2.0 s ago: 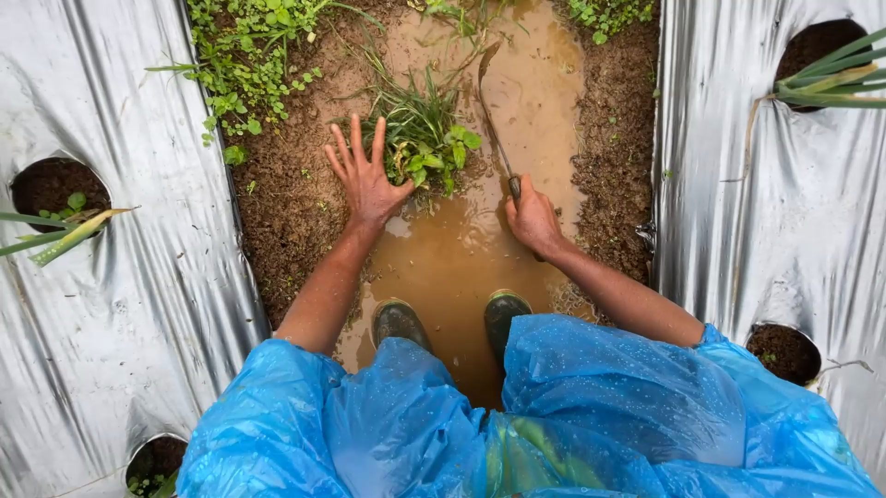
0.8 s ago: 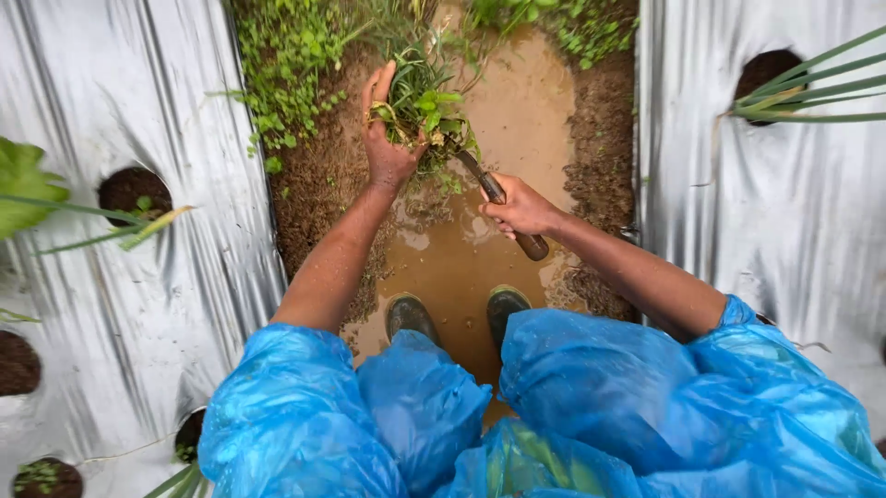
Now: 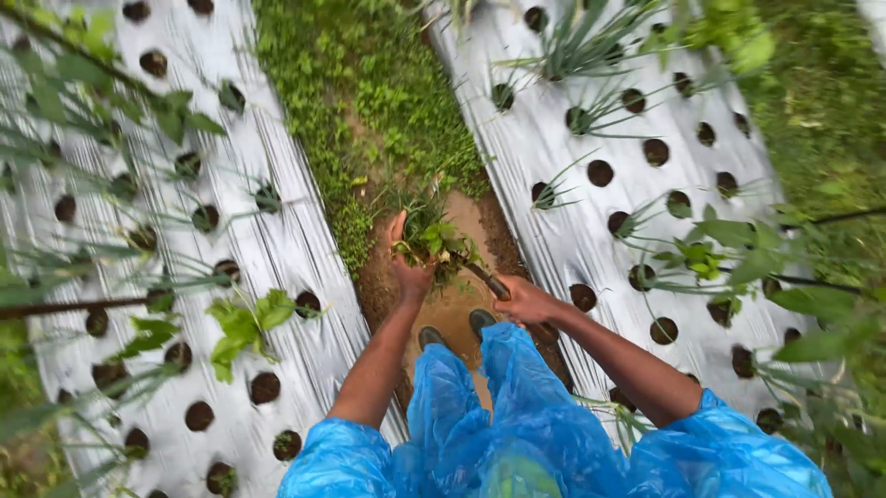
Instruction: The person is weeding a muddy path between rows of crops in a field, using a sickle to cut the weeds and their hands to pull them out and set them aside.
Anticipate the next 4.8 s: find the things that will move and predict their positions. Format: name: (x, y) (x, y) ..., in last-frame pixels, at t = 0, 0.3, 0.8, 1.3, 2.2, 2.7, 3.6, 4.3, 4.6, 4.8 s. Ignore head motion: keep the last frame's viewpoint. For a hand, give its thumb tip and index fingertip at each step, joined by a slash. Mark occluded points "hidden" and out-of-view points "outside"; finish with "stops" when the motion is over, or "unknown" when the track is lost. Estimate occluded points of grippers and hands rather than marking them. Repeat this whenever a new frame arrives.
sickle with wooden handle: (473, 268) (509, 304) (575, 349) (635, 433) outside (698, 467) outside outside outside outside
bunch of green weeds: (429, 238) (457, 259) (544, 279) (627, 352) (733, 404) (742, 380) outside outside outside outside
left hand: (436, 242)/(402, 209) (469, 263)/(427, 220) (558, 290)/(538, 232) (635, 379)/(651, 326) (721, 425)/(761, 376) (742, 406)/(782, 354) outside outside outside outside
right hand: (494, 305)/(496, 304) (533, 348)/(514, 330) (581, 392)/(577, 354) (627, 482)/(617, 462) outside outside/(668, 496) outside outside outside outside

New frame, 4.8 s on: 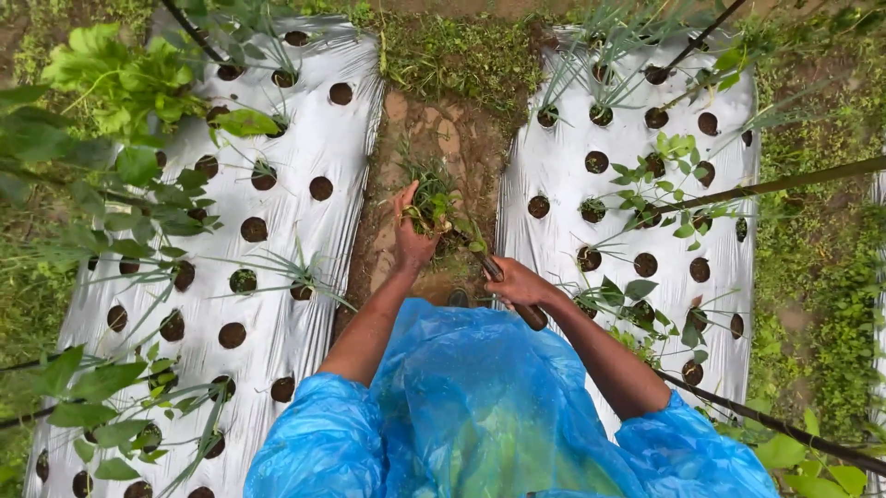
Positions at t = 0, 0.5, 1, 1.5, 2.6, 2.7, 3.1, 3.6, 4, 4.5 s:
sickle with wooden handle: (482, 255) (486, 225) (449, 168) (443, 101) outside outside outside outside outside (413, 2)
bunch of green weeds: (435, 208) (456, 203) (433, 171) (423, 118) (422, 24) (418, 14) outside (395, 20) stops
left hand: (443, 212)/(416, 177) (458, 177)/(441, 143) (424, 121)/(408, 87) (414, 46)/(394, 9) outside outside outside outside (351, 66)/(344, 58) (343, 98)/(341, 88)
right hand: (489, 284)/(486, 279) (487, 255)/(483, 250) (449, 195)/(445, 189) (444, 127)/(443, 124) outside outside outside outside outside/(474, 6) (434, 23)/(430, 26)

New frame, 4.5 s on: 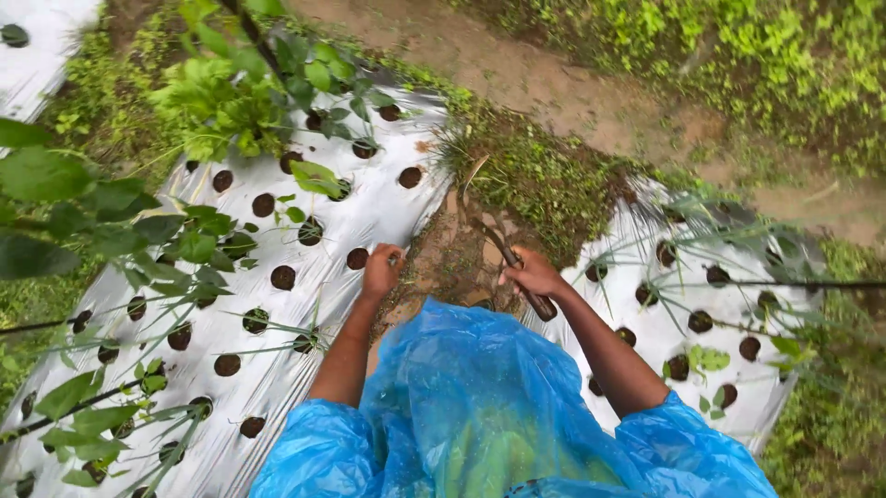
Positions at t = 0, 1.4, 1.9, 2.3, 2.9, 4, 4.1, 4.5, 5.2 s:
sickle with wooden handle: (496, 238) (175, 495) outside (178, 491) (187, 485) outside outside outside outside
left hand: (402, 258)/(404, 251) outside (182, 496)/(162, 497) (179, 493)/(156, 493) outside outside outside outside outside
right hand: (506, 270)/(503, 261) (210, 493)/(211, 480) (202, 488)/(206, 479) (211, 481)/(212, 466) (223, 481)/(230, 465) outside outside outside outside

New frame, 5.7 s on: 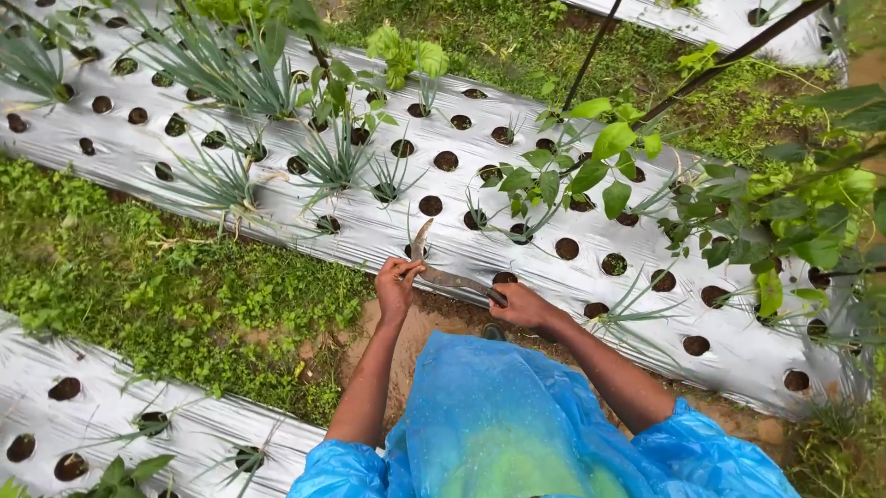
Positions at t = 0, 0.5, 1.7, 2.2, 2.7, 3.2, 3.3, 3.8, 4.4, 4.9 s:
sickle with wooden handle: (457, 282) (450, 287) (426, 322) (446, 302) (435, 300) stops
left hand: (424, 264)/(421, 258) (421, 261)/(417, 252) (402, 255)/(398, 247) (377, 274)/(376, 273) (369, 286)/(372, 276) (392, 304)/(401, 274) (397, 307)/(409, 279) (404, 316)/(415, 282) (390, 294)/(387, 261) (400, 293)/(407, 278)
right hand: (490, 313)/(493, 309) (483, 321)/(485, 319) (473, 340)/(474, 335) (486, 328)/(491, 327) (471, 325)/(478, 323) (465, 326)/(469, 321) (465, 325)/(468, 320) (465, 325)/(464, 321) (468, 329)/(467, 325) (463, 329)/(463, 329)

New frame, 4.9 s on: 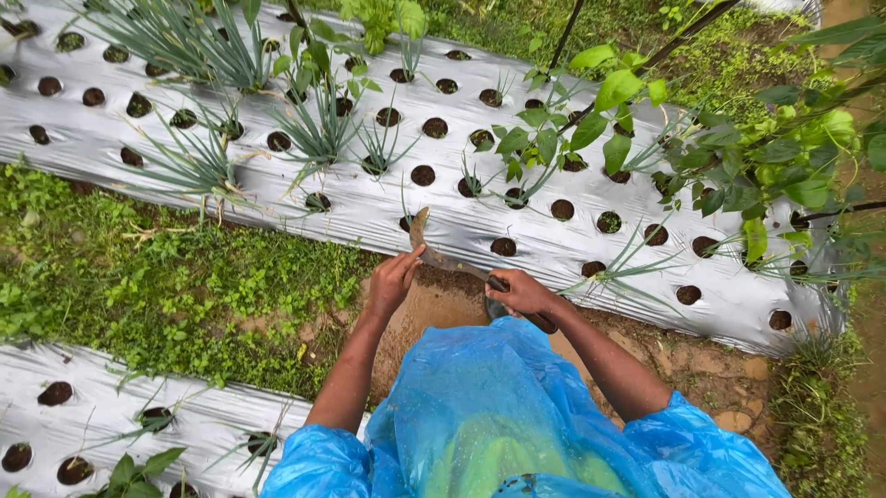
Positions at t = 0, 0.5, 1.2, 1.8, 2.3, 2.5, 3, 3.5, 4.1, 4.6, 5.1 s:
sickle with wooden handle: (454, 264) (465, 260) (468, 263) (467, 272) (503, 234) (512, 214) (496, 226) (482, 237) (473, 244) (468, 242) (470, 233)
left hand: (421, 261)/(427, 244) (435, 257)/(445, 245) (420, 247)/(438, 234) (404, 227)/(423, 221) (410, 261)/(396, 230) (411, 252)/(417, 240) (465, 256)/(487, 227) (477, 252)/(492, 236) (469, 253)/(480, 234) (456, 249)/(468, 214) (454, 242)/(457, 197)
right hand: (488, 292)/(488, 292) (499, 279)/(510, 286) (510, 275)/(518, 280) (509, 284)/(519, 290) (515, 268)/(523, 278) (510, 262)/(515, 275) (494, 266)/(501, 281) (486, 285)/(489, 287) (491, 296)/(478, 272) (486, 303)/(482, 297) (489, 298)/(485, 292)

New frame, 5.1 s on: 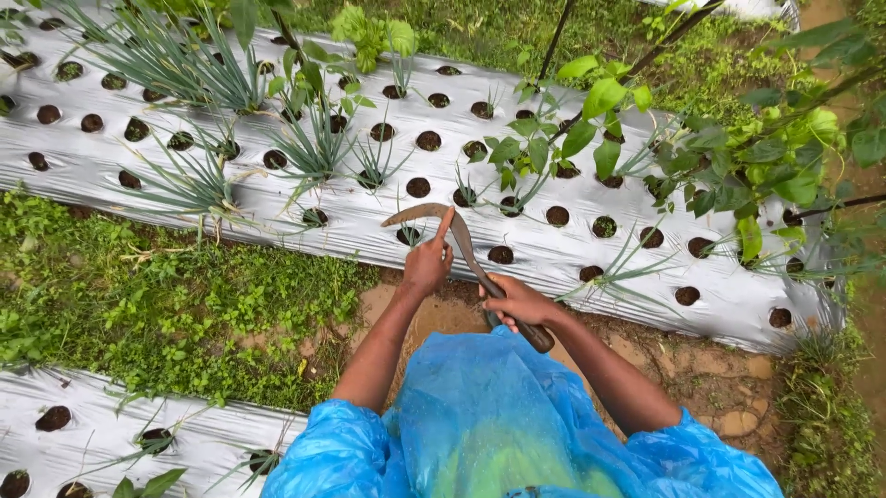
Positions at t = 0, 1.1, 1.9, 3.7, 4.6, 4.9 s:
sickle with wooden handle: (464, 242) (471, 239) (495, 230) (595, 329) (567, 289) (494, 241)
left hand: (449, 251)/(451, 207) (437, 243)/(419, 202) (419, 266)/(413, 255) (383, 380)/(402, 386) (368, 429)/(356, 423) (366, 423)/(363, 429)
right hand: (485, 306)/(481, 300) (485, 294)/(483, 289) (498, 287)/(499, 281) (564, 386)/(573, 385) (562, 331)/(565, 339) (508, 272)/(517, 278)

